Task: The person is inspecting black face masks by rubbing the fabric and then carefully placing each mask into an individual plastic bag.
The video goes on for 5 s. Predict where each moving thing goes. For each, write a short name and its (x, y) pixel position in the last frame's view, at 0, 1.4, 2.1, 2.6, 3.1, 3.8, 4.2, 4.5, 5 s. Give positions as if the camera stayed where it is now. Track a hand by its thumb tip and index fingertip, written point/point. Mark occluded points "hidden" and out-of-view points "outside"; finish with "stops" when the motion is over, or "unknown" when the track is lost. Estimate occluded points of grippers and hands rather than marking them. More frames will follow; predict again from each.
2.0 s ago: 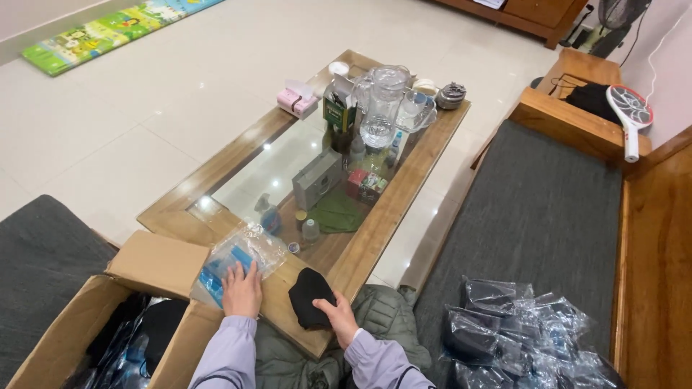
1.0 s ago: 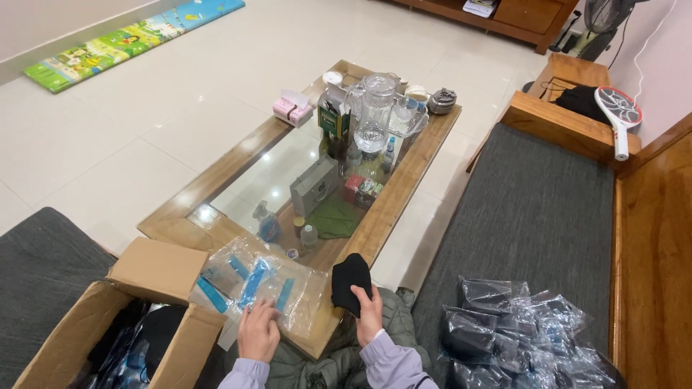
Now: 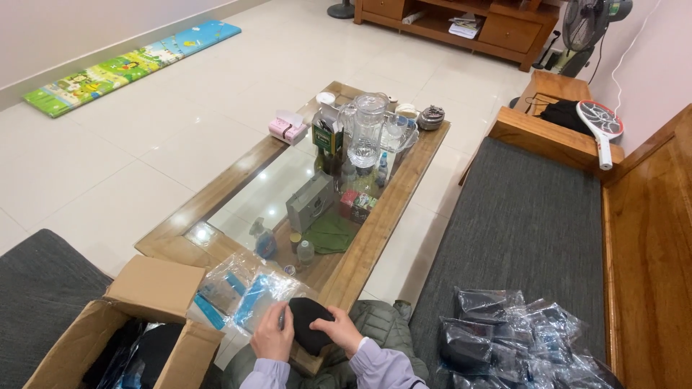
black face mask: (309, 323) (318, 324) (317, 329) (312, 320) (306, 311) (305, 341) (268, 326) (296, 323) (310, 319)
clear plastic bag with blue print: (268, 303) (280, 306) (280, 305) (284, 307) (300, 305) (305, 333) (275, 317) (296, 320) (310, 316)
left hand: (286, 312)/(285, 304) (293, 331)/(244, 323) (295, 333)/(294, 324) (299, 334)/(301, 330) (319, 336)/(323, 334) (296, 349)/(300, 334) (267, 332)/(276, 318) (276, 341)/(266, 315) (296, 337)/(293, 316)
right hand: (315, 325)/(316, 320) (327, 315)/(324, 311) (327, 315)/(323, 322) (329, 322)/(320, 308) (320, 322)/(320, 296) (322, 342)/(313, 321) (319, 323)/(340, 285) (320, 328)/(320, 301) (321, 337)/(319, 307)

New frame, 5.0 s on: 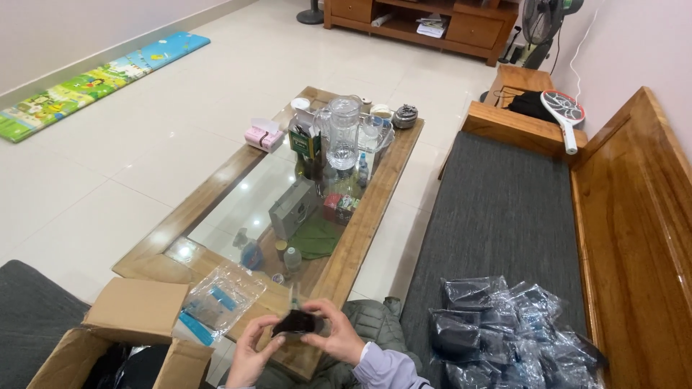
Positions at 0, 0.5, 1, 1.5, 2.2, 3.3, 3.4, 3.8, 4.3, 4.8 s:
black face mask: (295, 323) (297, 326) (431, 310) (467, 369) hidden hidden hidden (444, 357) stops
clear plastic bag with blue print: (295, 320) (298, 324) (435, 307) (471, 370) hidden hidden hidden (446, 355) stops
stack of black face masks: (144, 366) (144, 366) (144, 366) (144, 366) (144, 366) (155, 352) (155, 357) (103, 380) (283, 330) (291, 326)
left hand: (283, 343)/(279, 321) (282, 346)/(272, 337) (254, 347)/(246, 332) (242, 357)/(238, 345) outside/(161, 375) (164, 360)/(116, 367) (162, 363)/(137, 374) outside (269, 353)/(270, 331) (274, 347)/(280, 312)
right hand: (307, 340)/(303, 310) (303, 336)/(297, 310) (438, 309)/(454, 302) (473, 376)/(492, 371) (341, 312)/(342, 292) (297, 348)/(290, 323) (299, 350)/(291, 326) (299, 351)/(289, 334) (293, 342)/(282, 309) (297, 338)/(292, 314)

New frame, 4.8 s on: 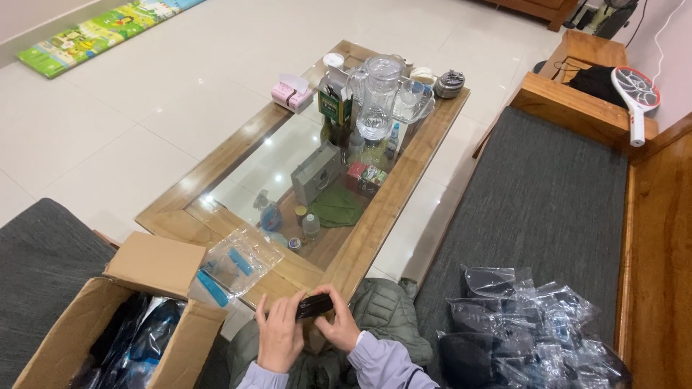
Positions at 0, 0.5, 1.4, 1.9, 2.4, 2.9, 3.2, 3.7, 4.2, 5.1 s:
stack of black face masks: (314, 306) (315, 311) (291, 313) (283, 315) (285, 315) (285, 315) (286, 315) (286, 315) (286, 317) (284, 323)
left hand: (295, 324)/(303, 291) (306, 327)/(304, 296) (297, 328)/(304, 317) (294, 327)/(298, 321) (296, 327)/(300, 323) (297, 327)/(300, 322) (297, 327)/(301, 321) (297, 327)/(300, 322) stops
right hand: (318, 318)/(315, 295) (320, 321)/(314, 300) (308, 320)/(306, 293) (305, 327)/(310, 293) (309, 325)/(312, 299) stops

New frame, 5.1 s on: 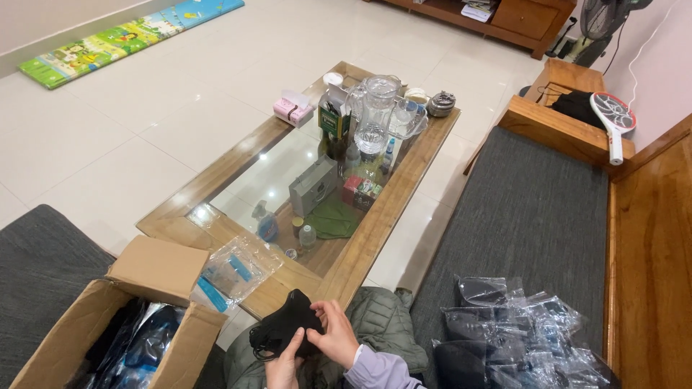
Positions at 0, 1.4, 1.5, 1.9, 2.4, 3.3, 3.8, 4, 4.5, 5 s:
stack of black face masks: (281, 330) (251, 328) (259, 325) (273, 324) (276, 323) (276, 328) (273, 329) (268, 334) (247, 334) (267, 325)
black face mask: (299, 311) (314, 292) (314, 292) (317, 288) (317, 288) (317, 288) (317, 288) (317, 288) hidden hidden
black face mask: hidden hidden hidden hidden hidden (294, 307) (297, 299) (293, 300) (314, 295) (316, 293)
left hand: (301, 334)/(293, 326) (264, 339)/(264, 335) (270, 339)/(273, 334) (285, 336)/(283, 329) (293, 335)/(283, 325) (293, 334)/(286, 325) (296, 336)/(288, 325) (288, 338)/(284, 328) (262, 346)/(256, 347) (281, 339)/(278, 332)
right hand: (312, 331)/(312, 309) (331, 303)/(336, 291) (328, 305)/(337, 283) (322, 306)/(320, 295) (309, 325)/(307, 308) (305, 326)/(309, 325) (307, 321)/(306, 312) (313, 309)/(313, 302) (331, 304)/(334, 302) (330, 304)/(345, 280)

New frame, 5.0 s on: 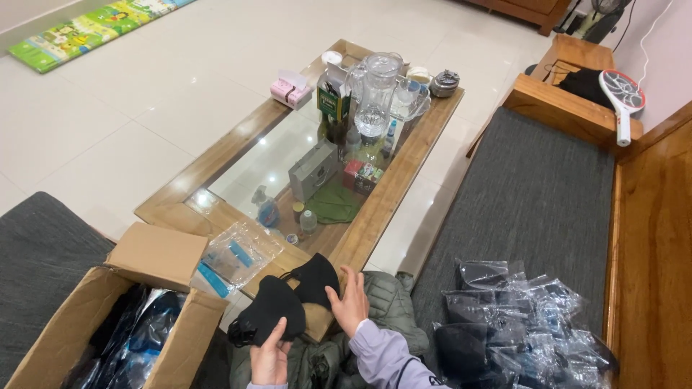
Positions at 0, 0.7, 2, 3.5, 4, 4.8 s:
stack of black face masks: (267, 311) (268, 319) (256, 317) (269, 335) (268, 340) (277, 339)
black face mask: hidden (289, 289) (307, 283) (330, 297) stops
left hand: (281, 324)/(279, 317) (293, 321)/(287, 313) (266, 334)/(272, 325) (282, 337)/(284, 322) (286, 342)/(285, 337) (301, 347)/(286, 334)
right hand: (329, 289)/(344, 266) (304, 314)/(301, 307) (327, 290)/(331, 274) (304, 340)/(300, 314) (302, 342)/(301, 335) (301, 329)/(294, 307)

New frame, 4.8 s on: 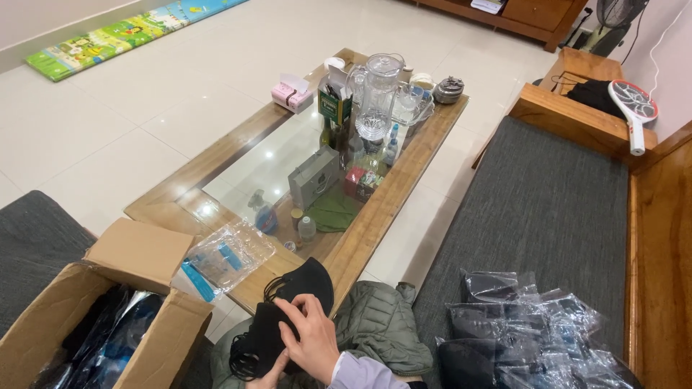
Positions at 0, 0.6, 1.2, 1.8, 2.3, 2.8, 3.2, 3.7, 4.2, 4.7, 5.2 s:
stack of black face masks: (261, 340) (257, 347) (240, 344) (244, 344) (244, 344) (250, 342) (256, 342) (258, 338) stops
black face mask: hidden (275, 322) (289, 289) (298, 295) (298, 294) (300, 287) stops
left hand: (289, 354)/(273, 340) (283, 354)/(282, 345) (248, 353)/(292, 380) (250, 357)/(262, 343) (250, 357)/(261, 341) (257, 356)/(259, 337) (268, 357)/(261, 334) (273, 355)/(265, 334) (278, 356)/(267, 336) (283, 356)/(277, 349) (283, 358)/(267, 335)
right hand: (284, 327)/(278, 302) (286, 340)/(286, 328) (308, 303)/(311, 298) (312, 310)/(318, 282) (312, 310)/(316, 288) (295, 321)/(289, 309) (288, 331)/(282, 317) (287, 333)/(283, 309) (284, 337)/(285, 309) (288, 330)/(293, 313) (290, 330)/(284, 308)

